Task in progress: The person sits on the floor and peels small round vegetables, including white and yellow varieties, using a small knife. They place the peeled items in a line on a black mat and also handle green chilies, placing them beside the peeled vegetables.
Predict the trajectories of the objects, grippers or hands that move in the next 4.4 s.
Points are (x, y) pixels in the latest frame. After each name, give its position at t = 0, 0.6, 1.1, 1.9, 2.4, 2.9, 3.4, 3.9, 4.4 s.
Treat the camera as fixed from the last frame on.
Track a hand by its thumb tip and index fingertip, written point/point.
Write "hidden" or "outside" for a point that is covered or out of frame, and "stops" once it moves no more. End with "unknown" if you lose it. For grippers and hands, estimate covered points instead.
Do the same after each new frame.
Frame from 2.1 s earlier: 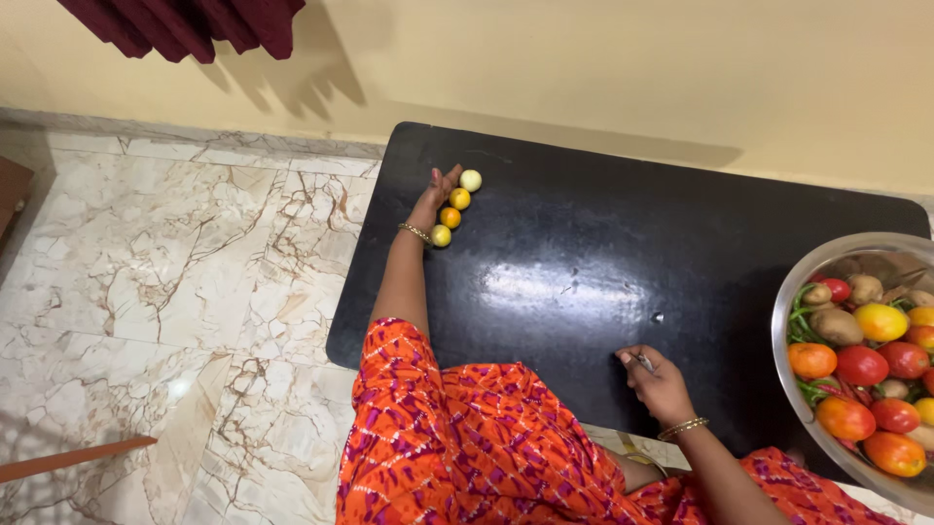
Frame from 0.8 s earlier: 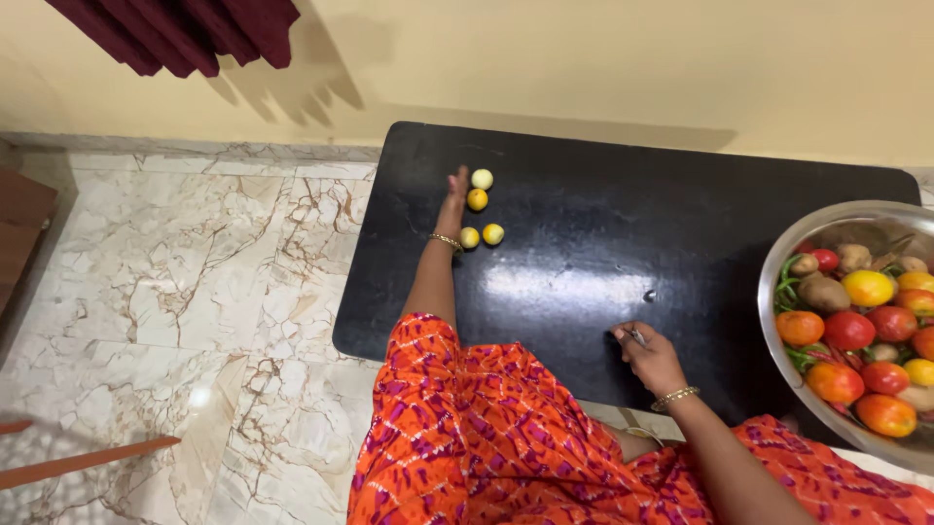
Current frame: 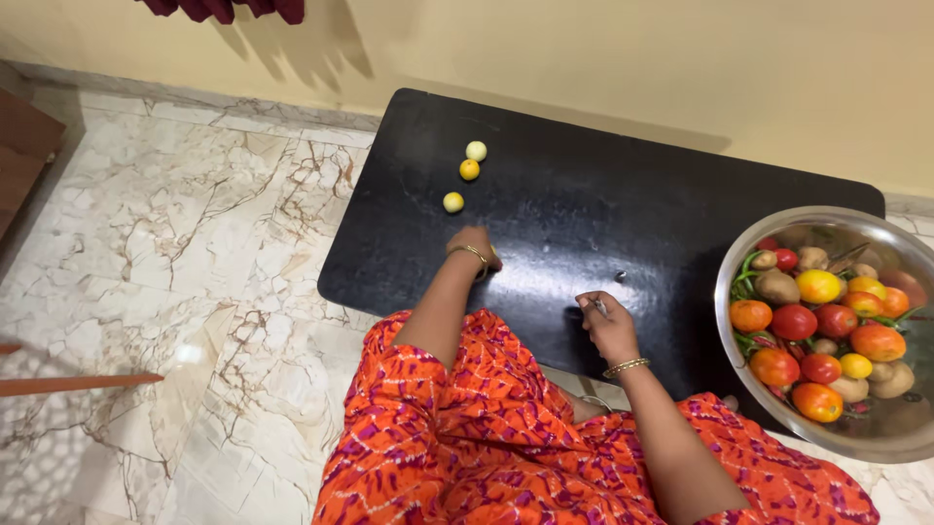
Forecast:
thin curved green chili: hidden hidden hidden hidden hidden hidden (825, 220) (618, 261) (621, 305)
left hand: (497, 259)/(482, 234) (461, 182)/(447, 165) (471, 194)/(456, 171) (500, 194)/(465, 147) (775, 300)/(778, 288) (758, 269)/(754, 259) (808, 233)/(793, 221) (590, 272)/(592, 273) (603, 303)/(599, 310)
right hand: (581, 302)/(578, 304) (584, 305)/(578, 305) (581, 304)/(577, 305) (584, 302)/(582, 300) (572, 300)/(572, 297) (571, 307)/(567, 304) (568, 304)/(569, 297) (628, 281)/(608, 276) (633, 279)/(619, 285)

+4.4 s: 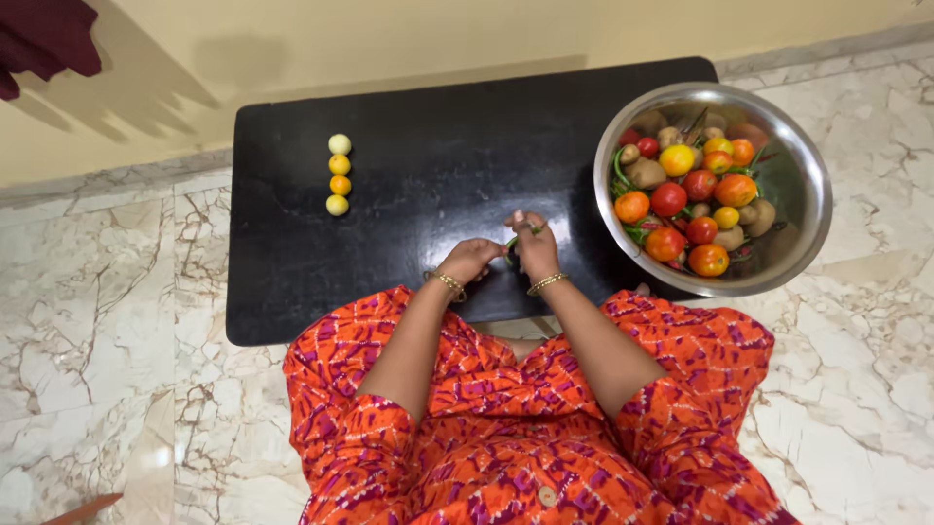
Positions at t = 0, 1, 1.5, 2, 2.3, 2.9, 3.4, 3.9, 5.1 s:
thin curved green chili: (517, 242) (503, 270) (468, 203) (532, 228) (493, 225) (487, 249) (490, 230) (492, 226) (412, 146)
left hand: (500, 246)/(501, 253) (492, 239)/(488, 239) (437, 205)/(439, 206) (491, 236)/(490, 234) (466, 224)/(465, 223) (479, 224)/(482, 229) (475, 220)/(473, 219) (470, 223)/(468, 224) (415, 162)/(406, 169)
right hand: (516, 214)/(508, 225) (498, 248)/(498, 237) (490, 239)/(483, 256) (504, 221)/(493, 229) (507, 218)/(499, 223) (474, 255)/(477, 244) (486, 243)/(495, 244) (498, 240)/(506, 239) (496, 238)/(503, 241)

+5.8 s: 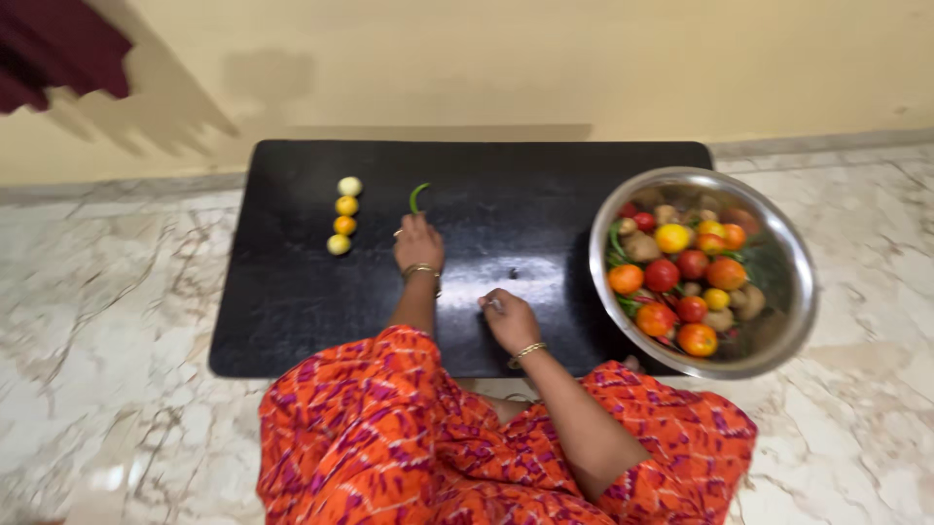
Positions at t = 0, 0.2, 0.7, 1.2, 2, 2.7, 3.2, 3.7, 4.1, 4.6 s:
long curved green chili: hidden hidden hidden hidden hidden (572, 262) (507, 293) (512, 304) (494, 344) (496, 339)
left hand: (431, 228)/(421, 215) (431, 230)/(425, 215) (550, 230)/(555, 214) (633, 240)/(631, 237) (624, 249)/(626, 245) (541, 269)/(541, 266) (483, 296)/(487, 309) (487, 316)/(482, 316) (495, 315)/(486, 303) (493, 315)/(484, 311)
right hand: (482, 301)/(488, 302) (480, 302)/(486, 303) (471, 314)/(475, 307) (469, 318)/(473, 312) (467, 316)/(473, 311) (471, 303)/(474, 302) (489, 297)/(486, 290) (521, 276)/(512, 281) (490, 313)/(486, 301) (492, 309)/(488, 298)

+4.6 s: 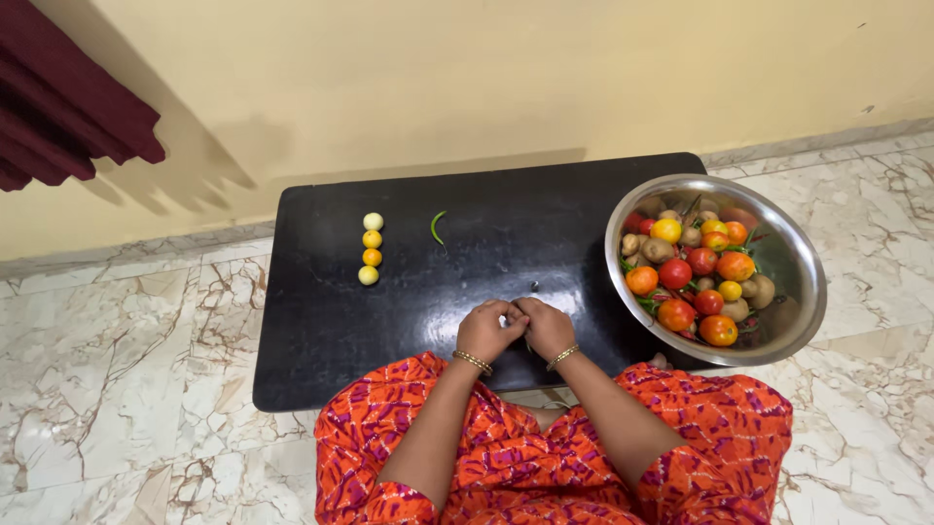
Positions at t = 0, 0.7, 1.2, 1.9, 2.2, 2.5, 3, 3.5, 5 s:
long curved green chili: (528, 343) (515, 306) (504, 271) (547, 305) (509, 299) (495, 266) (538, 307) (516, 278) (461, 226)
small knife: hidden hidden (535, 309) (541, 329) (543, 338) (543, 335) (543, 343) (535, 337) (539, 303)
left hand: (524, 320)/(515, 317) (499, 293)/(493, 291) (496, 289)/(498, 296) (521, 323)/(517, 316) (496, 301)/(493, 292) (479, 295)/(480, 285) (503, 310)/(502, 304) (487, 299)/(486, 294) (449, 249)/(443, 249)
right hand: (520, 316)/(516, 306) (525, 311)/(524, 304) (524, 301)/(527, 307) (522, 296)/(517, 317) (535, 288)/(526, 301) (536, 288)/(528, 295) (524, 298)/(524, 306) stops

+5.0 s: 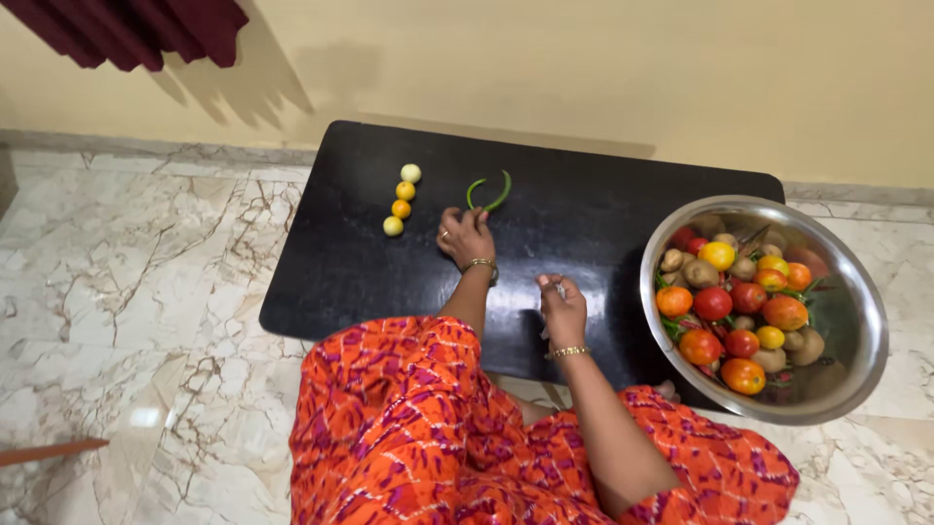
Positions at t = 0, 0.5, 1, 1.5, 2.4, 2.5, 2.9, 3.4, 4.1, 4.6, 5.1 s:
thin curved green chili: (470, 193) (470, 193) (470, 184) (471, 184) (476, 182) (476, 182) (483, 184) stops
left hand: (484, 215)/(479, 213) (493, 209)/(482, 213) (505, 210)/(481, 203) (489, 203)/(462, 196) (488, 202)/(468, 190) (490, 200)/(466, 190) (491, 205)/(476, 193) (499, 202)/(486, 205) (506, 212)/(497, 215) stops

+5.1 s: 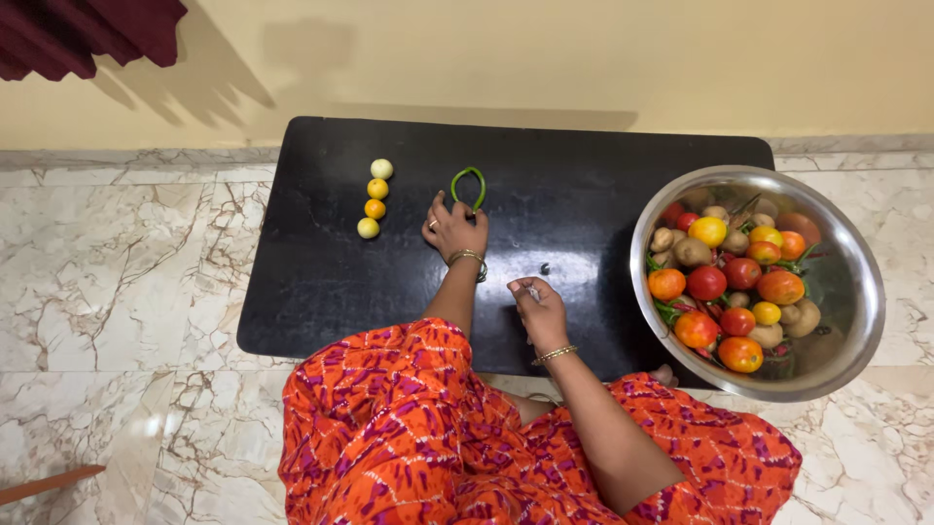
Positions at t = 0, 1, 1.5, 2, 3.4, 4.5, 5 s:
left hand: (480, 213)/(472, 217) (469, 208)/(462, 212) (466, 209)/(456, 210) (477, 210)/(467, 202) (483, 209)/(462, 196) (664, 262)/(673, 250) (655, 248)/(652, 247)
right hand: (512, 285)/(511, 290) (513, 284)/(513, 290) (514, 284)/(513, 290) (514, 285)/(513, 291) (515, 286)/(515, 291) (543, 268)/(525, 282) (522, 274)/(521, 281)

